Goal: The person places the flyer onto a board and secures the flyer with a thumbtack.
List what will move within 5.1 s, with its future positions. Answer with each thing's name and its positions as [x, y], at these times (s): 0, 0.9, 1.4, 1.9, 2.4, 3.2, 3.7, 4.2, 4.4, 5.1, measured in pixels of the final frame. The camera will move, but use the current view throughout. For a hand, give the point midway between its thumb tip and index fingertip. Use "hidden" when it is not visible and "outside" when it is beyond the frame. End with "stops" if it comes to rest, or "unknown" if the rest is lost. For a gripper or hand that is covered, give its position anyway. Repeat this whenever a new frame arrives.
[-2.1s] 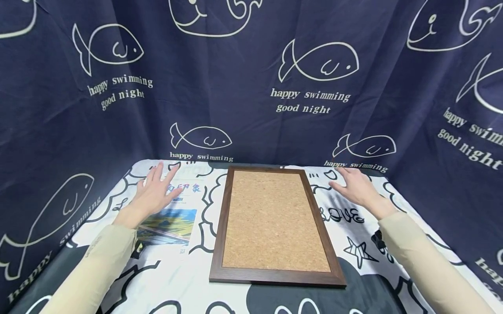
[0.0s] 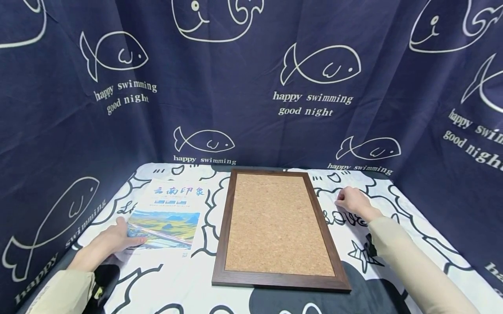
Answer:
landscape picture flyer: hidden [166, 212] [168, 207] [171, 198] [181, 190] [211, 187] [230, 188] [247, 193] [252, 196] [266, 206]

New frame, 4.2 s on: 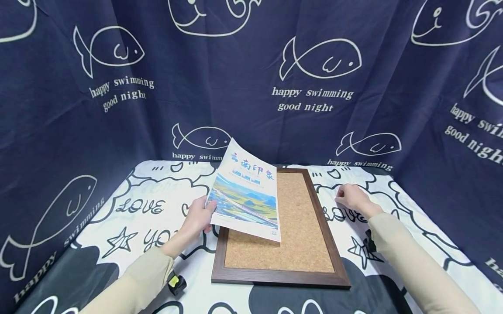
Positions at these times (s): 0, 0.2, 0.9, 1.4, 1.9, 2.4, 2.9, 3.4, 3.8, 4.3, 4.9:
landscape picture flyer: [246, 191] [251, 193] [265, 204] [273, 208] stops
small thumbtack: hidden hidden hidden hidden hidden hidden hidden [337, 192] [331, 191] [305, 182] [277, 176]
left hand: [219, 202] [224, 204] [241, 211] [252, 218] [254, 220] [255, 220] [255, 221] [246, 221] [245, 216] [252, 223] [253, 224]
right hand: [343, 200] [343, 200] [343, 200] [343, 200] [344, 200] [344, 200] [344, 200] [344, 195] [338, 193] [311, 185] [283, 177]

